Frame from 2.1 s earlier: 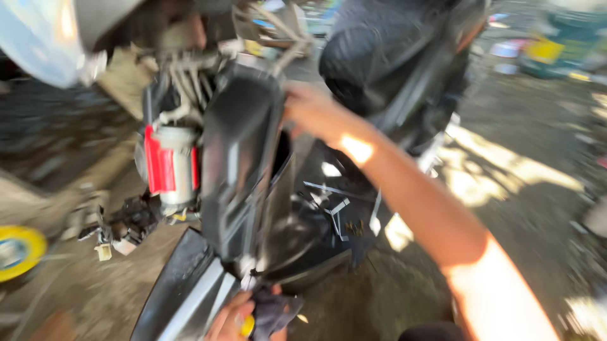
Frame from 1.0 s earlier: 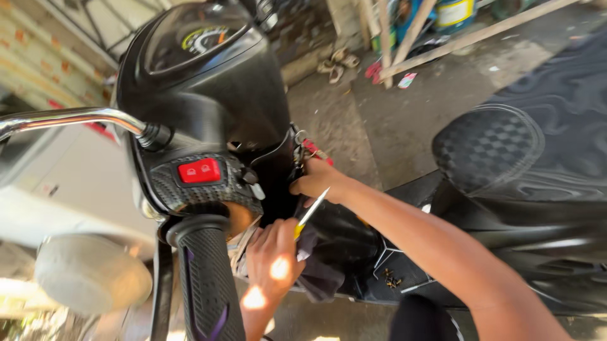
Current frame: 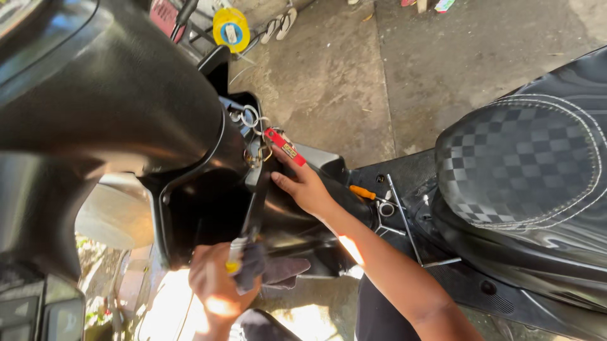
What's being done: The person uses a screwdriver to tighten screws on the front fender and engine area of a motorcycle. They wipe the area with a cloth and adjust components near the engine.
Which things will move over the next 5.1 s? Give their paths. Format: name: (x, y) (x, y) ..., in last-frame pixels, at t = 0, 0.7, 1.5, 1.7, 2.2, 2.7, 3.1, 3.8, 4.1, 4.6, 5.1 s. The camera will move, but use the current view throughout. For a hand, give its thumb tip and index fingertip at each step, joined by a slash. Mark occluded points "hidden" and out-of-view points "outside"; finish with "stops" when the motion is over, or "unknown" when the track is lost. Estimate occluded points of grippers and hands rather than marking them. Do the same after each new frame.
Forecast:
yellow-handled screwdriver: (233, 261) (209, 229) (221, 216) (239, 260) (198, 253) (159, 225) (108, 230) (160, 159) (194, 148) (198, 131) (196, 135)
dark grey cloth: (268, 268) (254, 264) (261, 266) (237, 270) (212, 274) (170, 249) (126, 257) (179, 228) (195, 230) (202, 223) (210, 214)
left hand: (256, 254)/(239, 247) (245, 235)/(217, 230) (251, 230)/(228, 218) (227, 273)/(209, 238) (215, 257)/(200, 242) (184, 256)/(167, 234) (107, 267)/(108, 241) (163, 183)/(167, 171) (190, 165)/(194, 160) (191, 145)/(199, 134) (191, 145)/(196, 133)
right hand: (274, 176)/(274, 148) (263, 189)/(267, 154) (256, 168)/(263, 177) (249, 160)/(254, 159) (253, 161)/(265, 153) outside (132, 282)/(148, 276) (180, 230)/(192, 216) (198, 220)/(223, 220) (246, 334)/(235, 336) (214, 194)/(227, 198)

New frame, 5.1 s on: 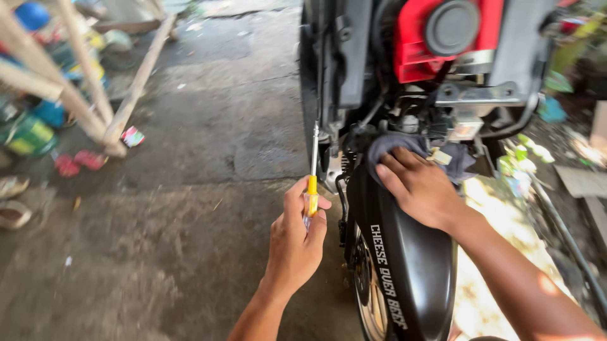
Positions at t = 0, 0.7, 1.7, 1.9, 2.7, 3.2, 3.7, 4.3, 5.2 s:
yellow-handled screwdriver: (313, 178) (294, 137) (288, 206) (281, 227) (266, 233) (278, 237) (288, 248) (295, 248) (310, 97)
dark grey cloth: (417, 152) (359, 126) (311, 186) (305, 174) (313, 205) (315, 210) (316, 199) (317, 211) (330, 148)
left hand: (320, 211)/(310, 180) (294, 179)/(277, 147) (289, 230)/(273, 210) (274, 248)/(267, 227) (258, 251)/(250, 229) (269, 258)/(266, 236) (272, 268)/(285, 251) (292, 264)/(286, 243) (306, 136)/(300, 109)
right hand: (386, 178)/(387, 162) (331, 143)/(335, 123) (313, 135)/(309, 149) (300, 200)/(294, 191) (312, 206)/(310, 204) (318, 215)/(313, 206) (325, 210)/(307, 207) (311, 235)/(314, 231) (318, 85)/(290, 97)

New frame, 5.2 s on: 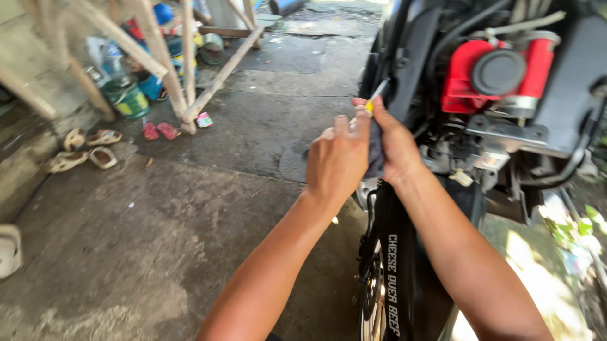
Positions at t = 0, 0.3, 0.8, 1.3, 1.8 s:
dark grey cloth: (374, 152) (375, 156) (357, 132) hidden hidden
left hand: (358, 131)/(360, 108) (360, 137)/(361, 111) (376, 122)/(366, 120) (375, 123)/(354, 115) (378, 126)/(356, 118)
right hand: (379, 97)/(353, 102) (383, 101)/(359, 104) (390, 105)/(366, 106) (389, 93)/(363, 106) (382, 104)/(365, 114)

